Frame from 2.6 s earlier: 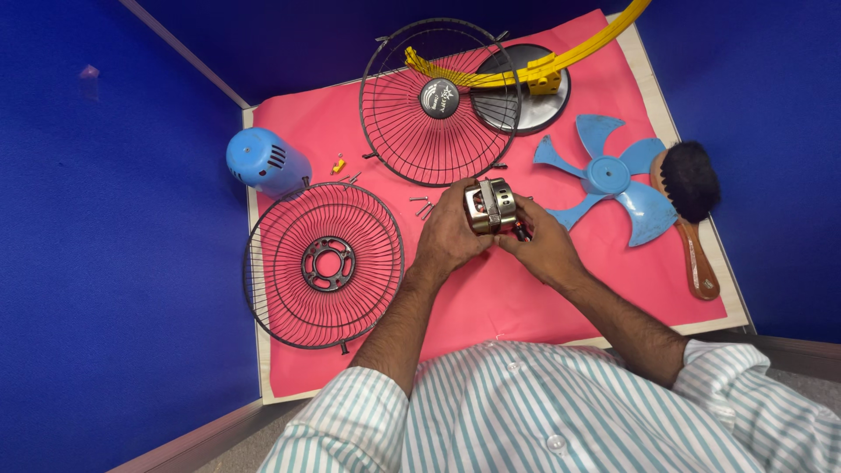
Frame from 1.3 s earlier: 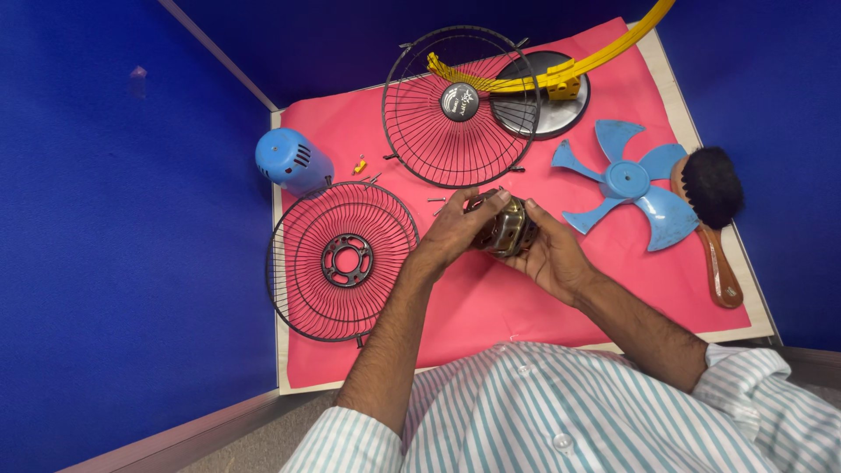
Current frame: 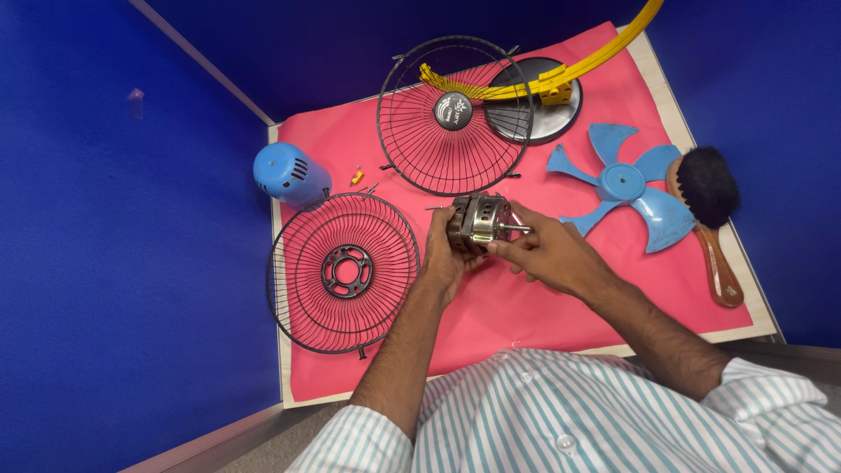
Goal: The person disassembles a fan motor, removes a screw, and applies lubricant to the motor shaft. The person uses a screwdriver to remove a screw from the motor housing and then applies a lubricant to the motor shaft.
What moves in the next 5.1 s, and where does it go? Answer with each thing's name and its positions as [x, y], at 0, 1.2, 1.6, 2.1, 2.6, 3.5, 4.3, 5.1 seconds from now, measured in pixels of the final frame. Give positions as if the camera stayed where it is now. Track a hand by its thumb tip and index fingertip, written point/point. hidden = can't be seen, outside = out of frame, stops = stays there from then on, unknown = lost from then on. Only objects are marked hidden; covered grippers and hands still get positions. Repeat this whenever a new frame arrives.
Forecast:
dark-handled screwdriver with silver cap: [523, 251] [523, 251] [523, 251] [523, 251] [501, 280] [510, 323] [411, 449] [429, 405]
left hand: [448, 208]/[476, 219] [463, 239]/[451, 219] [462, 223]/[453, 229] [462, 231]/[469, 244] [459, 229]/[468, 248] [456, 227]/[450, 239] stops
right hand: [497, 254]/[516, 203] [503, 239]/[477, 187] [507, 231]/[460, 196] [517, 239]/[511, 195] [529, 266]/[526, 239] [524, 210]/[544, 168] [491, 239]/[499, 195] [480, 227]/[495, 178]

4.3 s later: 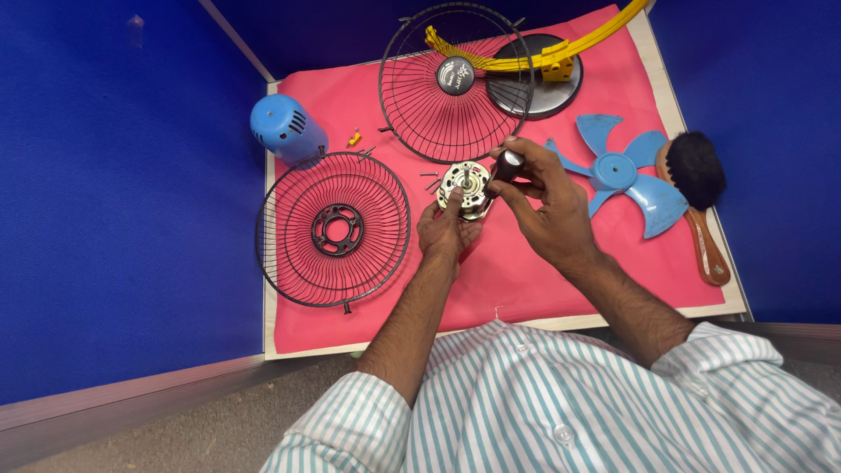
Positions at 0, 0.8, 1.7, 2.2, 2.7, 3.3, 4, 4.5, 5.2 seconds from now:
dark-handled screwdriver with silver cap: [501, 176] [502, 168] [506, 177] [503, 181] [520, 153] [540, 140] [509, 156] [495, 167] [480, 181]
right hand: [497, 191]/[511, 143] [487, 177]/[508, 126] [480, 173]/[489, 137] [480, 181]/[488, 152] [477, 187]/[489, 156] [492, 186]/[491, 158] [501, 186]/[500, 150] [472, 201]/[480, 170] [479, 205]/[480, 178]

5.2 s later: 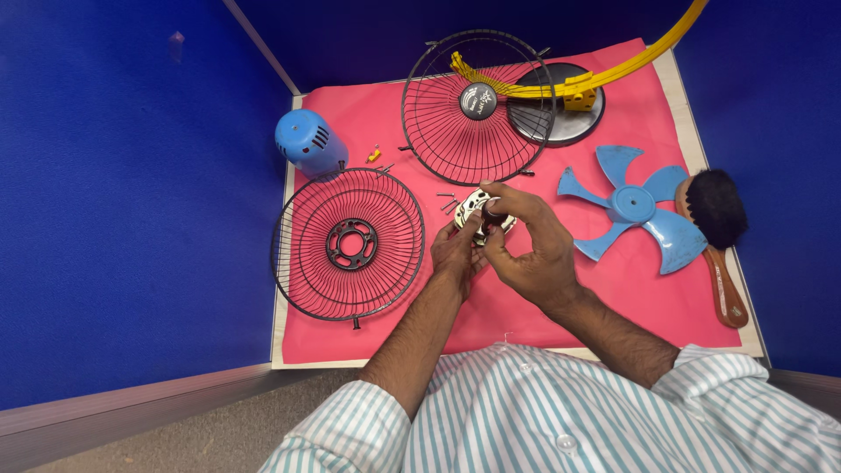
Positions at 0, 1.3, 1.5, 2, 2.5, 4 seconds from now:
right hand: [493, 228]/[495, 203] [479, 229]/[496, 206] [481, 223]/[496, 204] [485, 220]/[494, 199] [492, 210]/[505, 184] [484, 218]/[500, 198]

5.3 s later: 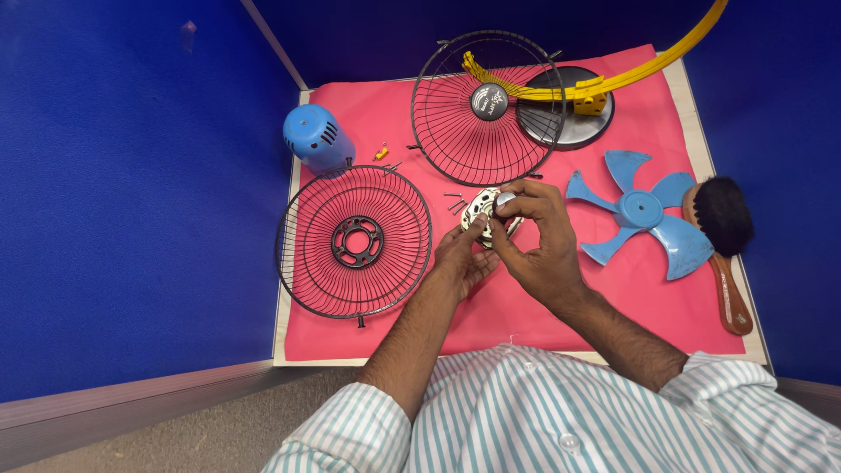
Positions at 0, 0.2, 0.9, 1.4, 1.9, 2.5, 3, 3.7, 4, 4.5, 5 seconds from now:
dark-handled screwdriver with silver cap: [503, 206] [505, 207] [499, 209] [503, 209] [504, 213] [516, 207] [518, 205] [525, 204] [523, 206] [518, 206] [513, 209]
right hand: [492, 225]/[505, 206] [493, 227]/[505, 206] [490, 225]/[503, 204] [491, 221]/[505, 201] [492, 223]/[509, 203] [510, 225]/[522, 204] [514, 220]/[523, 201] [514, 224]/[530, 204] [513, 220]/[526, 204] [503, 219]/[513, 199] [498, 224]/[515, 208]

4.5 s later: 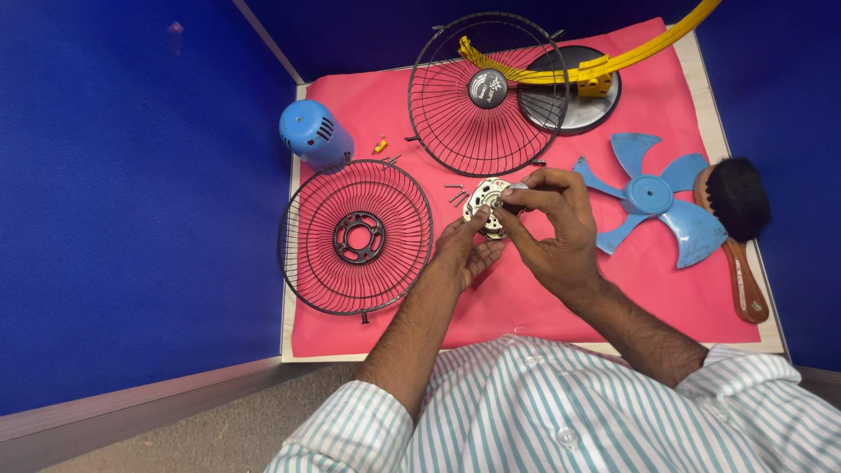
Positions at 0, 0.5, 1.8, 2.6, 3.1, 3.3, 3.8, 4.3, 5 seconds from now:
left hand: [482, 208]/[480, 218] [482, 207]/[480, 217] [482, 217]/[484, 180] [506, 225]/[515, 199] [507, 225]/[507, 205] [514, 222]/[506, 199] [525, 217]/[514, 202] [522, 213]/[514, 188] [521, 218]/[514, 186]
right hand: [501, 212]/[509, 191] [495, 217]/[512, 201] [508, 217]/[512, 186] [503, 217]/[519, 193] [510, 216]/[520, 193] [507, 214]/[521, 197] [503, 215]/[522, 195] [518, 210]/[525, 186] [516, 216]/[522, 189]

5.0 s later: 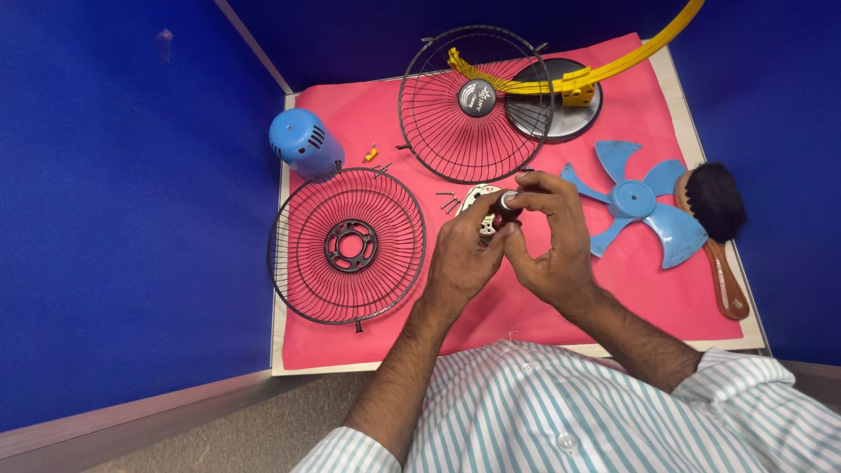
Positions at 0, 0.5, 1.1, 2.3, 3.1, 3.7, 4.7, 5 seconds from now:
left hand: [515, 227]/[508, 197] [506, 229]/[501, 179] [516, 222]/[504, 172] [519, 218]/[506, 190] [511, 220]/[500, 189] [513, 222]/[494, 186] [519, 219]/[501, 181] [527, 216]/[503, 182]

